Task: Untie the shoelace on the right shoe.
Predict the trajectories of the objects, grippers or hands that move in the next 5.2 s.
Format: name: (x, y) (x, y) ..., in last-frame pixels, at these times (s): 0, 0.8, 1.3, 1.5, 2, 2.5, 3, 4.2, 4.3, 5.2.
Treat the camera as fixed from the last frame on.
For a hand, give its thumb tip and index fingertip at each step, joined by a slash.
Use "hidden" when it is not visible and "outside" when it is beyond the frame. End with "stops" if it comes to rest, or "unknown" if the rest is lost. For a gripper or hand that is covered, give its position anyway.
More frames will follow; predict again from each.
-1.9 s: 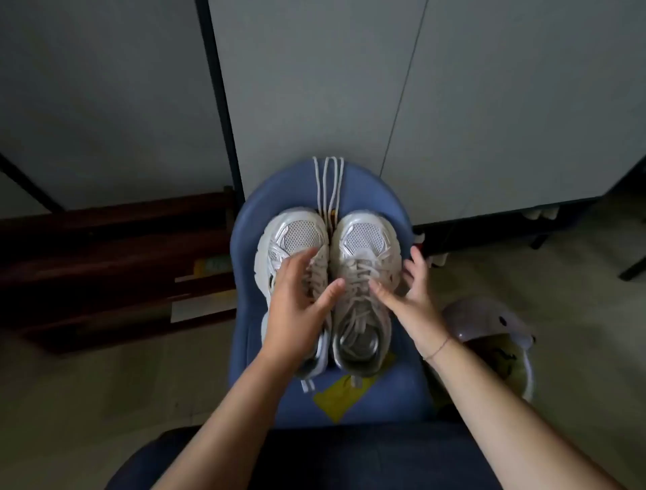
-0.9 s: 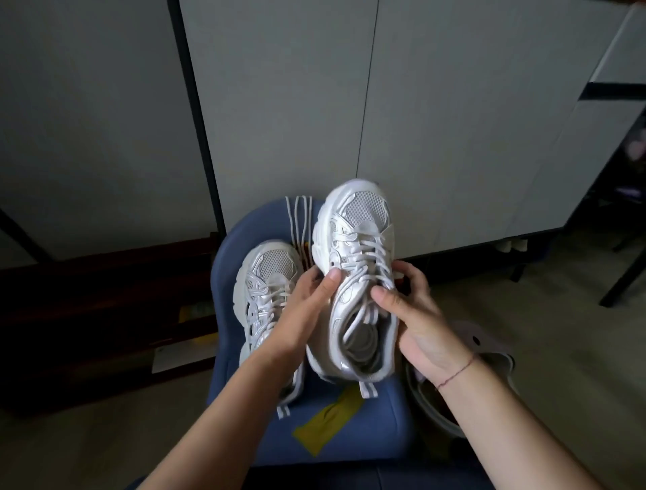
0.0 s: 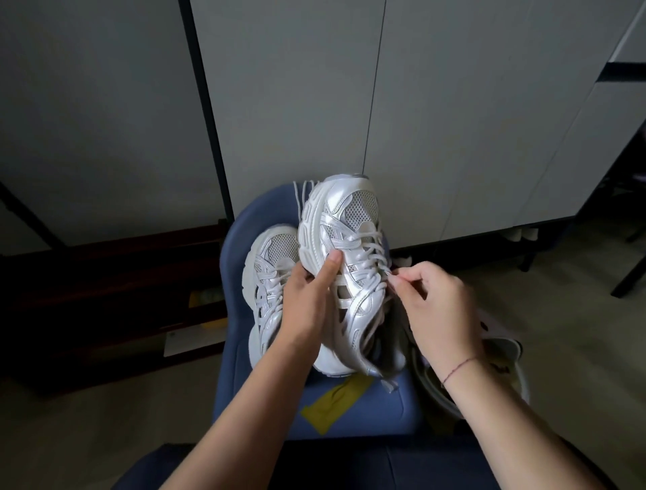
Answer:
white and silver sneaker: (349, 275) (340, 271) (339, 274) (340, 276) (336, 277) (333, 274) (332, 275) (328, 271) (329, 272) (337, 276)
white shoelace: (376, 266) (369, 267) (371, 268) (378, 270) (375, 266) (377, 269) (374, 272) (358, 269) (355, 266) (369, 275)
left hand: (341, 252)/(340, 249) (324, 246)/(332, 246) (322, 248)/(331, 246) (323, 249)/(333, 248) (318, 248)/(330, 250) (315, 247)/(326, 250) (314, 249)/(326, 251) (310, 245)/(318, 245) (312, 246)/(318, 245) (322, 250)/(322, 246)
right hand: (391, 274)/(392, 280) (383, 273)/(384, 274) (387, 281)/(386, 275) (410, 259)/(409, 272) (402, 265)/(395, 269) (426, 245)/(422, 254) (414, 253)/(409, 258) (386, 275)/(392, 310) (383, 267)/(378, 279) (380, 270)/(391, 289)

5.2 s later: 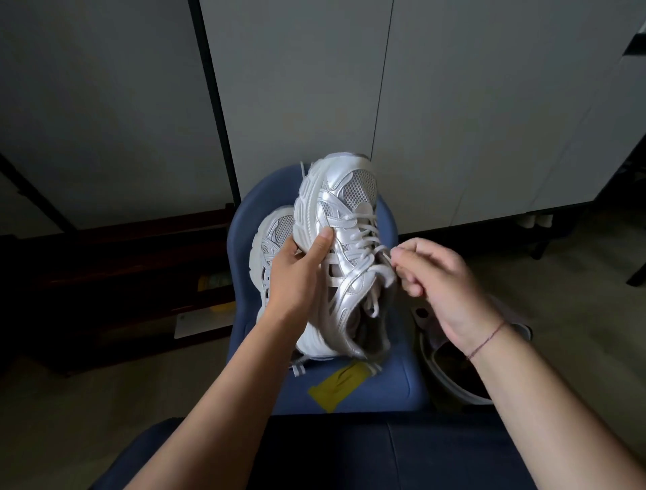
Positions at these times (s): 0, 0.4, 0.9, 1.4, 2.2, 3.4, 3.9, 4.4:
right hand: (389, 249)/(400, 268) (394, 239)/(406, 263) (380, 244)/(394, 265) (366, 255)/(382, 269) (409, 224)/(426, 255) (384, 238)/(399, 260) (392, 243)/(391, 245) (367, 254)/(378, 261)

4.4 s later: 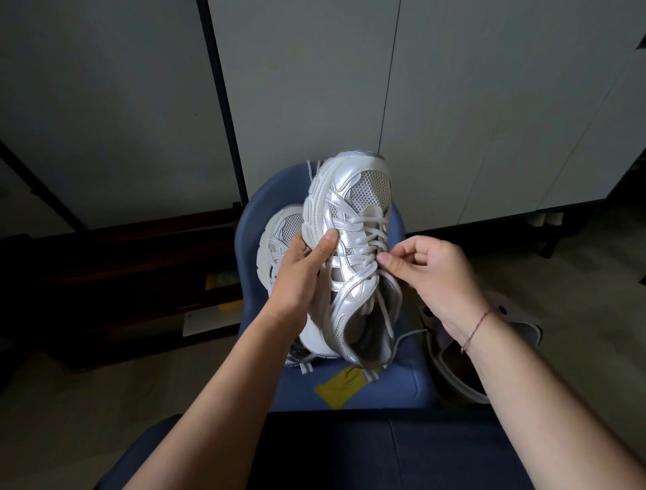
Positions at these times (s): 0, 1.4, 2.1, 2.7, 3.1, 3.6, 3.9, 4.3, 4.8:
white shoelace: (378, 257) (391, 256) (391, 250) (393, 247) (391, 251) (390, 252) (391, 251) (391, 259) (371, 260)
left hand: (337, 234)/(338, 223) (338, 235)/(340, 228) (335, 232)/(337, 227) (330, 230)/(335, 230) (332, 231)/(336, 230) (330, 231)/(334, 231) (328, 229)/(331, 229) (323, 227)/(328, 225) (334, 232)/(333, 228)
right hand: (375, 252)/(386, 260) (409, 238)/(416, 259) (462, 213)/(437, 231) (456, 219)/(446, 231) (441, 222)/(437, 234) (417, 235)/(413, 241) (425, 232)/(413, 238) (436, 231)/(430, 248) (368, 270)/(364, 258)

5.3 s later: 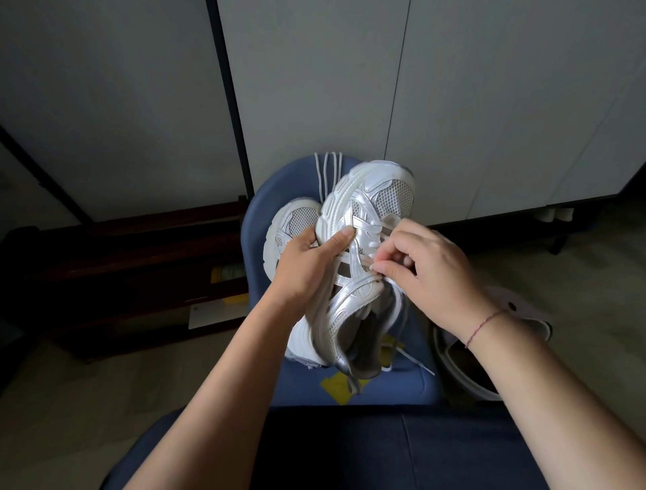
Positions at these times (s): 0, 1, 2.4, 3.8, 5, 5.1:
white shoelace: (376, 261) (377, 254) (386, 253) (406, 255) stops
right hand: (372, 262)/(382, 264) (376, 253)/(380, 250) (382, 244)/(396, 257) (455, 209)/(461, 239) (448, 204)/(454, 237) (462, 202)/(465, 235)

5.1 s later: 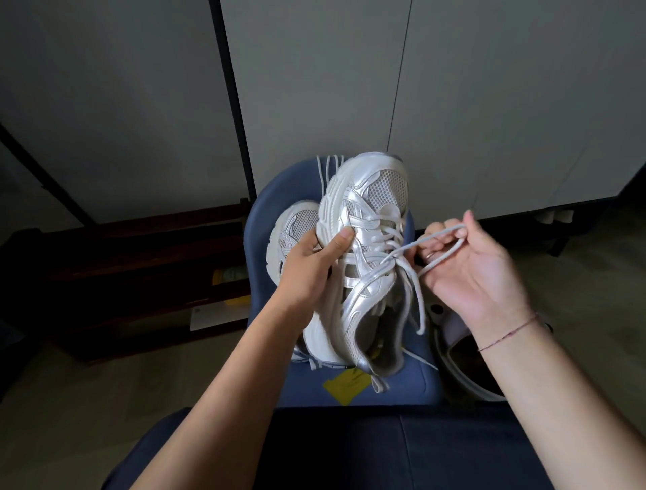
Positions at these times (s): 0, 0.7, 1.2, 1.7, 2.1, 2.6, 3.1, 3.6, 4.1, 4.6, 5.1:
white shoelace: (406, 254) (385, 245) (391, 242) (391, 244) (395, 238) (392, 238) (395, 237) (396, 235) (396, 237) (393, 241) (395, 247)
left hand: (352, 230)/(349, 229) (346, 224)/(347, 217) (343, 229)/(349, 220) (345, 229)/(355, 222) (346, 227)/(351, 219) (344, 231)/(354, 224) (339, 232)/(352, 226) stops
right hand: (462, 205)/(466, 236) (384, 245)/(394, 242) (402, 231)/(399, 242) (403, 247)/(403, 236) (409, 239)/(399, 240) (401, 245)/(395, 247) (416, 237)/(403, 234) (454, 211)/(446, 215) (452, 212)/(448, 220) (424, 227)/(420, 230) (406, 238)/(397, 239)

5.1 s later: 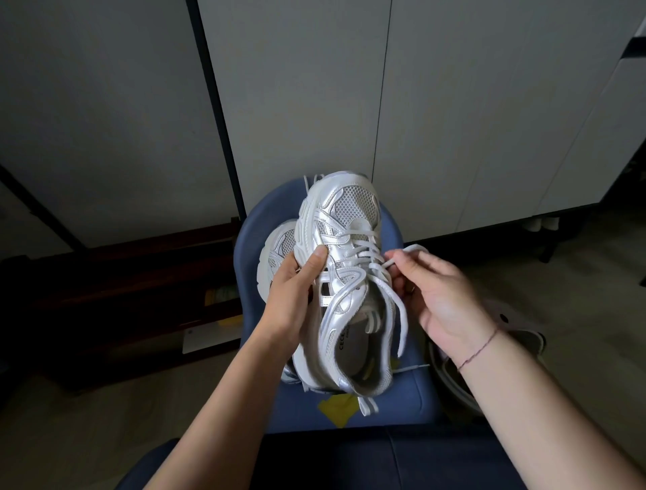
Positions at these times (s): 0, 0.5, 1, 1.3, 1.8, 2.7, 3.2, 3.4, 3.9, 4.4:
white shoelace: (382, 265) (382, 261) (393, 258) (383, 259) (380, 259) (355, 262) (362, 265) (357, 263) (360, 267) (366, 264)
left hand: (324, 249)/(335, 245) (323, 248)/(334, 245) (327, 247)/(333, 242) (324, 249)/(332, 242) (321, 245)/(329, 240) (319, 245)/(317, 236) (333, 245)/(324, 246) (325, 241)/(319, 235) (339, 242)/(326, 249) (334, 245)/(325, 242)
right hand: (392, 255)/(383, 256) (391, 254)/(385, 258) (456, 231)/(451, 233) (402, 245)/(396, 253) (401, 250)/(391, 261) (353, 270)/(353, 266) (354, 269)/(378, 281) (352, 265)/(362, 269) (346, 274)/(374, 287) (365, 254)/(374, 280)

